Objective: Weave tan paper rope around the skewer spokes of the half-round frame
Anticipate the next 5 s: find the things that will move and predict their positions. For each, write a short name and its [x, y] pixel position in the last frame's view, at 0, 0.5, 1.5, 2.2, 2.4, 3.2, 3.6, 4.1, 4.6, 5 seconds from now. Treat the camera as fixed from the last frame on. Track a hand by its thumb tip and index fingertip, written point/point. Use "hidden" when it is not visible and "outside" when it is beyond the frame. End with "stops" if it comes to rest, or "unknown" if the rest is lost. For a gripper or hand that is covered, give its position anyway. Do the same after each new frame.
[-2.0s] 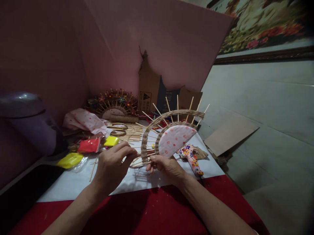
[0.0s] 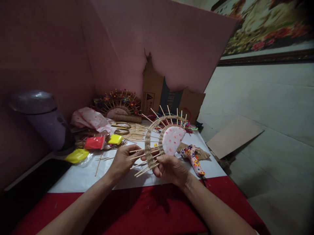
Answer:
half-round skewer frame with dotted fabric center: [167, 138] [167, 139] [176, 137] [169, 137] [168, 137] [163, 139] [164, 139] [166, 138] [163, 141] [163, 140]
tan paper rope strand: [139, 153] [139, 151] [129, 140] [144, 151] [143, 152] [139, 151] [139, 150] [138, 147] [137, 148] [138, 150]
left hand: [146, 151]/[145, 156] [142, 149]/[139, 154] [114, 133]/[114, 133] [144, 153]/[145, 155] [143, 151]/[140, 156] [138, 150]/[137, 152] [138, 148]/[135, 150] [133, 143]/[132, 146] [140, 148]/[138, 152] [142, 151]/[140, 155]
right hand: [158, 159]/[149, 156] [160, 158]/[149, 155] [167, 151]/[159, 150] [162, 156]/[151, 154] [161, 158]/[151, 155] [156, 164]/[153, 169] [158, 164]/[152, 167] [160, 161]/[150, 158] [160, 168]/[148, 162] [161, 168]/[148, 156]

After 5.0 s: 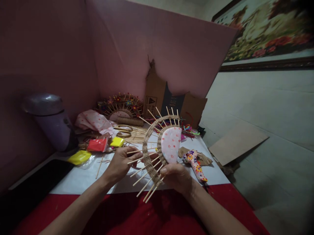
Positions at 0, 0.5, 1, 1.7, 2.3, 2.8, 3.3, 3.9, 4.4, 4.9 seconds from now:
half-round skewer frame with dotted fabric center: [165, 144] [167, 142] [165, 142] [163, 142] [162, 143] [161, 142] [160, 145] [159, 147] [155, 148] [155, 148]
tan paper rope strand: [140, 153] [142, 152] [138, 149] [140, 150] [139, 148] [136, 149] [135, 150] [136, 150] [131, 149] [133, 147]
left hand: [144, 154]/[142, 159] [142, 150]/[135, 158] [135, 147]/[133, 150] [140, 152]/[142, 151] [137, 150]/[139, 147] [134, 148]/[133, 146] [134, 148]/[133, 148] [137, 148]/[131, 153] [128, 145]/[129, 145] [131, 148]/[133, 147]
right hand: [163, 172]/[150, 160] [165, 170]/[151, 157] [163, 169]/[149, 156] [159, 171]/[146, 156] [161, 171]/[147, 156] [161, 174]/[146, 160] [165, 178]/[148, 161] [167, 180]/[147, 164] [166, 182]/[146, 168] [167, 178]/[148, 167]

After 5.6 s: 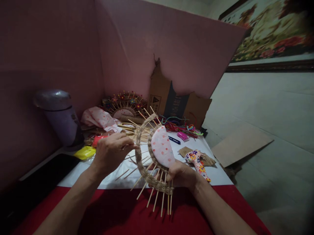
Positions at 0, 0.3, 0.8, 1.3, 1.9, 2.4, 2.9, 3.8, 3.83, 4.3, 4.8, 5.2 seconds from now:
half-round skewer frame with dotted fabric center: [157, 149] [157, 152] [162, 152] [165, 150] [159, 154] [158, 152] [160, 149] [163, 153] [163, 154] [167, 159] [163, 162] [156, 165]
tan paper rope strand: [137, 146] [133, 147] [133, 143] [137, 143] [128, 141] [133, 141] [135, 144] [133, 131] [133, 132] [133, 131] [131, 135] [122, 129]
left hand: [137, 146]/[132, 149] [132, 145]/[126, 146] [132, 141]/[129, 145] [138, 142]/[136, 149] [123, 136]/[121, 137] [132, 141]/[130, 143] [133, 145]/[134, 145] [132, 130]/[131, 132] [133, 130]/[131, 131] [133, 131]/[129, 133] [132, 134]/[127, 139] [121, 128]/[117, 134]
right hand: [170, 181]/[153, 169] [175, 182]/[154, 170] [181, 182]/[155, 173] [181, 179]/[158, 169] [179, 183]/[159, 171] [174, 179]/[156, 165] [177, 175]/[164, 167] [181, 179]/[170, 178] [181, 179]/[172, 178] [184, 185]/[160, 172] [186, 196]/[156, 178] [178, 193]/[153, 174]

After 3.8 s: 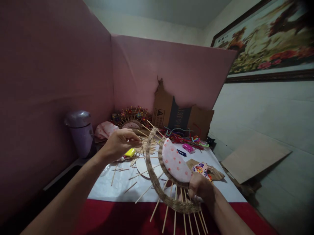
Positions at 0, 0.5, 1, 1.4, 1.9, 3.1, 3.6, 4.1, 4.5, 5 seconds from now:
half-round skewer frame with dotted fabric center: [170, 166] [174, 170] [170, 173] [163, 177] [160, 174] [187, 148] [181, 149] [155, 153] [147, 152] [146, 153]
tan paper rope strand: [142, 144] [142, 144] [140, 147] [132, 142] [134, 144] hidden hidden hidden hidden hidden
left hand: [142, 143]/[140, 144] [142, 144]/[139, 146] [141, 146]/[136, 151] [131, 141]/[127, 146] [133, 145]/[132, 149] [192, 201]/[188, 199] [159, 160]/[164, 161] [165, 154]/[167, 154] [156, 158]/[156, 154] [155, 158]/[155, 154]
right hand: [188, 192]/[179, 191] [190, 196]/[167, 184] [194, 207]/[164, 190] [186, 205]/[161, 185] [180, 200]/[159, 180] [175, 161]/[170, 162] [186, 156]/[180, 153] [175, 154]/[172, 150] [194, 153]/[188, 158] [187, 154]/[185, 162]

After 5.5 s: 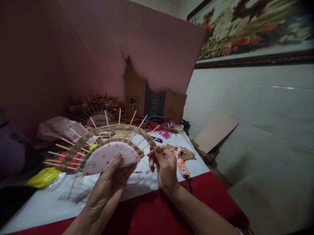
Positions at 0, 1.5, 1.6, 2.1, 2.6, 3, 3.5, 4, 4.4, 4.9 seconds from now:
half-round skewer frame with dotted fabric center: [110, 154] [110, 154] [109, 153] [106, 153] [107, 153] [108, 155] [103, 153] [108, 153] stops
left hand: [122, 156]/[121, 148] [124, 157]/[122, 152] [123, 157]/[122, 152] [120, 156]/[118, 151] [120, 157]/[118, 152] [122, 158]/[121, 153] [119, 156]/[116, 151] [122, 157]/[120, 156] [117, 158]/[120, 156] [119, 158]/[122, 157]
right hand: [156, 148]/[155, 154] [154, 147]/[150, 154] [154, 147]/[150, 154] [155, 148]/[150, 155] [152, 150]/[151, 157] [152, 150]/[150, 156] [157, 148]/[149, 157] [153, 152]/[152, 158] [149, 156]/[147, 158] [141, 160]/[142, 161]

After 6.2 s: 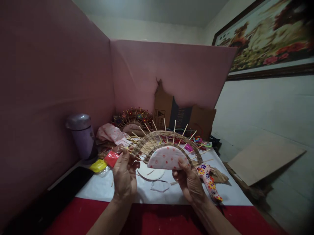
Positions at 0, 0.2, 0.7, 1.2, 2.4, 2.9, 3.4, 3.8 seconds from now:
half-round skewer frame with dotted fabric center: [168, 153] [167, 153] [168, 153] [167, 153] [168, 153] [166, 152] [159, 150] [144, 148]
left hand: [130, 151]/[131, 150] [133, 150]/[134, 152] [137, 151]/[138, 154] [136, 152]/[137, 154] [137, 153]/[136, 155] [135, 151]/[135, 151] [166, 163]/[168, 161] [156, 156]/[158, 156]
right hand: [179, 159]/[178, 160] [178, 159]/[178, 159] [179, 160]/[180, 160] [179, 160]/[179, 161] [178, 160]/[178, 161] [177, 159]/[177, 161] [174, 159]/[169, 161] [179, 158]/[177, 161]

